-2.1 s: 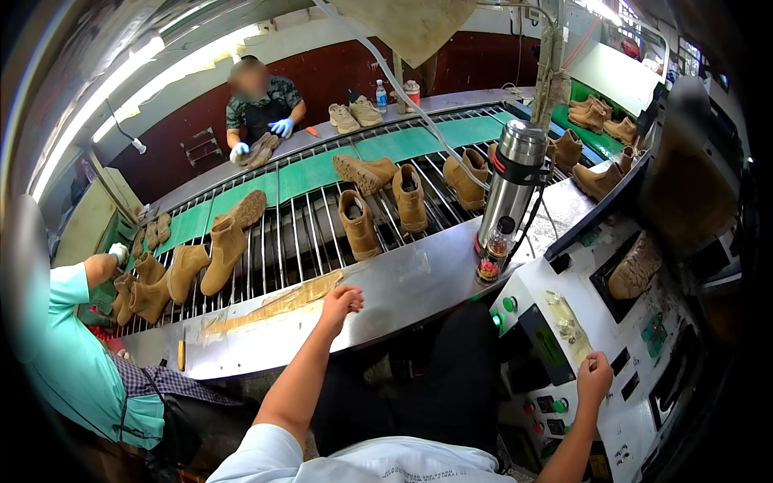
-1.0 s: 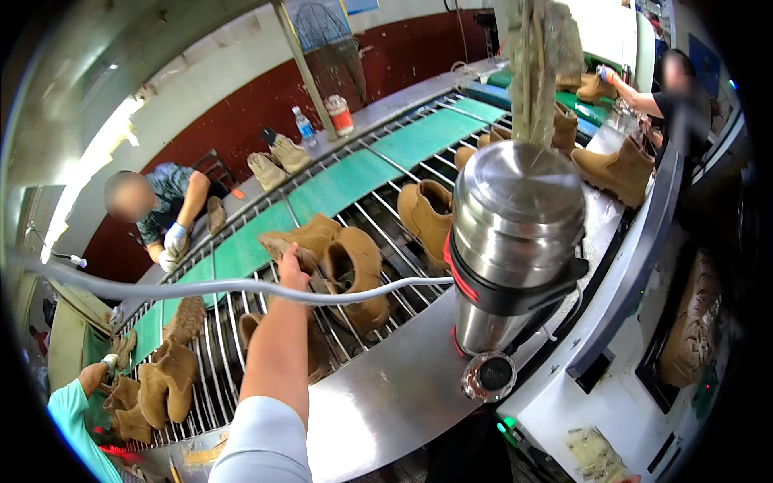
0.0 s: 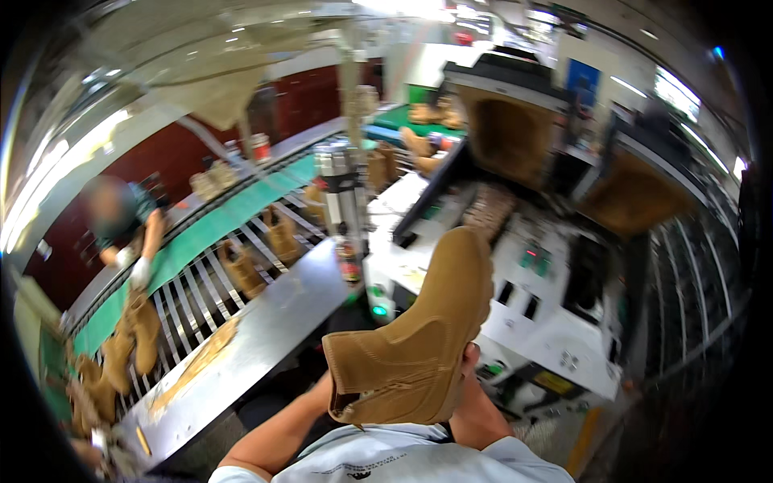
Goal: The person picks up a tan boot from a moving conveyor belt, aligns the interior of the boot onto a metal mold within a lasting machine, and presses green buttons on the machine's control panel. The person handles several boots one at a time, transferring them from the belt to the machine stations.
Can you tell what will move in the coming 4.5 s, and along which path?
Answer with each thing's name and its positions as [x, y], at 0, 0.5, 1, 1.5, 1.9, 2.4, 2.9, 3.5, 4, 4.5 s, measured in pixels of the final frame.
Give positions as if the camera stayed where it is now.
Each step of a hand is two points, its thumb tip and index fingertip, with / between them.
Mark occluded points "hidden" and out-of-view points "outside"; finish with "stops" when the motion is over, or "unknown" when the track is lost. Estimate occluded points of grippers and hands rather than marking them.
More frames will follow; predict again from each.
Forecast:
tan boot: [423, 332] [602, 304] [610, 266] [597, 270] [598, 264] [599, 264] [593, 280] [593, 280] hidden hidden
tan boot: [488, 210] [488, 210] [488, 210] [488, 210] [488, 210] [488, 210] [488, 210] [490, 215] [502, 208] [408, 234]
left hand: [369, 386]/[379, 376] [289, 328]/[283, 329] [283, 331]/[278, 336] [284, 331]/[279, 335] [286, 330]/[281, 335] [360, 328]/[358, 330] [483, 387]/[482, 388] [275, 347]/[277, 350] [268, 356]/[271, 361] [311, 319]/[318, 299]
right hand: [447, 351]/[426, 320] [613, 313]/[642, 288] [614, 245]/[635, 241] [599, 256]/[616, 252] [586, 292]/[605, 265] [587, 301]/[605, 275] [576, 415]/[564, 421] [473, 221]/[501, 204] [486, 211]/[523, 192] [379, 280]/[403, 255]

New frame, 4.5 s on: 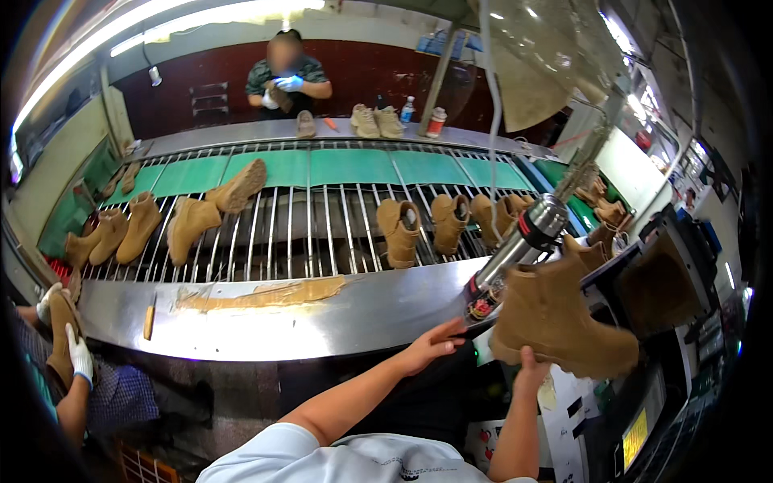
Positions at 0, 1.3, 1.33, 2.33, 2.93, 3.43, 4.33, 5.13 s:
tan boot: [558, 320] [367, 232] stops
tan boot: [238, 187] [238, 187] [238, 187] [314, 268] [513, 351] [513, 364] [491, 374] [553, 370]
left hand: [447, 345]/[456, 325] [290, 241]/[293, 224] [277, 230]/[278, 214] [269, 285]/[279, 272] [446, 362]/[454, 348] [466, 362]/[495, 358] [477, 334]/[466, 354] [387, 308]/[390, 313]
right hand: [524, 349]/[546, 336] [337, 299]/[344, 301] [336, 299]/[343, 301] [348, 292]/[341, 288] [529, 365]/[503, 340] [513, 367]/[484, 356] [491, 364]/[460, 358] [576, 381]/[556, 361]

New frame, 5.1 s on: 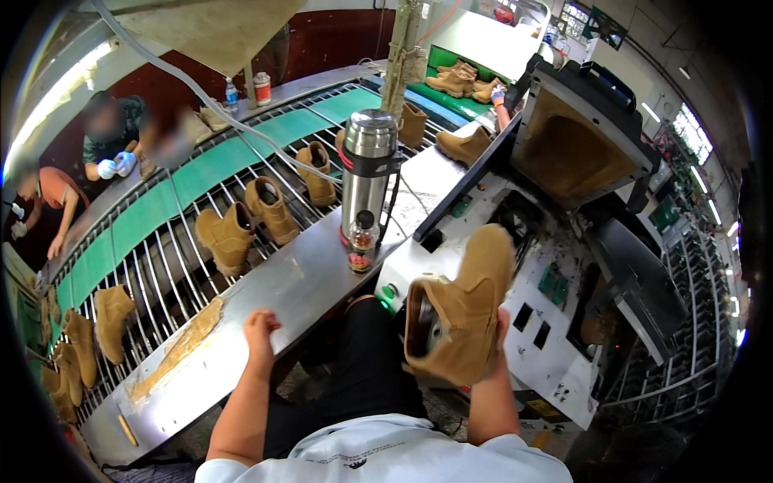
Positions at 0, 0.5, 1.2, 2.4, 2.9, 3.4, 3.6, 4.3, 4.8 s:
tan boot: [598, 328] [598, 328] [598, 328] [610, 306] [618, 388] [489, 345] [276, 318] [186, 254] [195, 256]
tan boot: [461, 309] [539, 223] [519, 227] hidden hidden hidden hidden hidden hidden
tan boot: [114, 320] [114, 320] [114, 320] [114, 320] [114, 320] [114, 320] [114, 320] [114, 320] [126, 305]
left hand: [264, 312]/[270, 315] [247, 332]/[251, 336] [247, 330]/[250, 334] outside unknown
right hand: [504, 304]/[469, 289] [547, 205]/[579, 195] [514, 227]/[531, 224] [617, 312]/[640, 299] [583, 384]/[605, 386] [456, 397]/[472, 348] [321, 377]/[320, 334] [291, 355]/[290, 339] [251, 343]/[245, 324]

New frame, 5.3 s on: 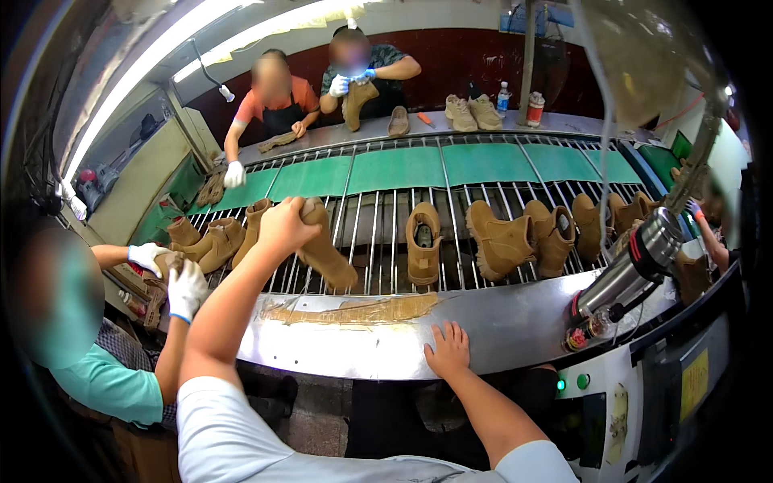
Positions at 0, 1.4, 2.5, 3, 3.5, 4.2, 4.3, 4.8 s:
left hand: [313, 227]/[300, 210] [524, 452]/[525, 451] [531, 474]/[530, 470] outside unknown

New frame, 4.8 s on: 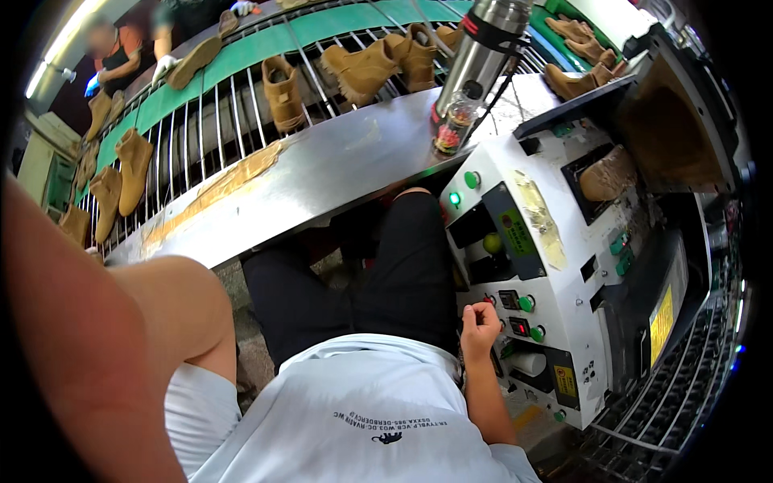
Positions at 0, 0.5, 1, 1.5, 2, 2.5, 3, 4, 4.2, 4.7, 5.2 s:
tan boot: [608, 175] [608, 175] [608, 175] [608, 175] [608, 175] [608, 175] [608, 168] [627, 215] [619, 206] [260, 138] [264, 99]
right hand: [466, 305]/[468, 311] [473, 295]/[474, 302] [465, 284]/[467, 291] [462, 277]/[465, 283] [445, 264]/[449, 270] [438, 258]/[444, 264] [604, 167]/[630, 168] [605, 215]/[637, 232] [578, 205]/[605, 211] [369, 207]/[372, 192] [362, 201]/[364, 196]

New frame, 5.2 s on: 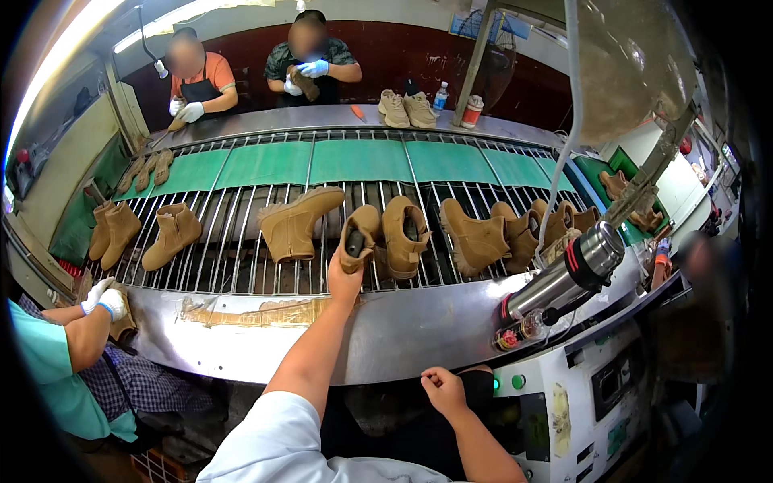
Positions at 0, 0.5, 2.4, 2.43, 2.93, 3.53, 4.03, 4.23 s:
tan boot: [298, 223] [298, 223] [544, 460] [549, 461] [648, 392] [627, 381] [632, 371] [632, 374]
left hand: [363, 260]/[347, 245] [351, 275]/[344, 252] [503, 452]/[524, 440] [507, 452]/[527, 437] [369, 355]/[371, 356] stops
right hand: [422, 378]/[425, 373] [403, 339]/[407, 339] [549, 463]/[526, 442] [552, 466]/[531, 445] [664, 380]/[679, 378] [641, 362]/[656, 373] [621, 360]/[637, 359] [622, 367]/[637, 359]

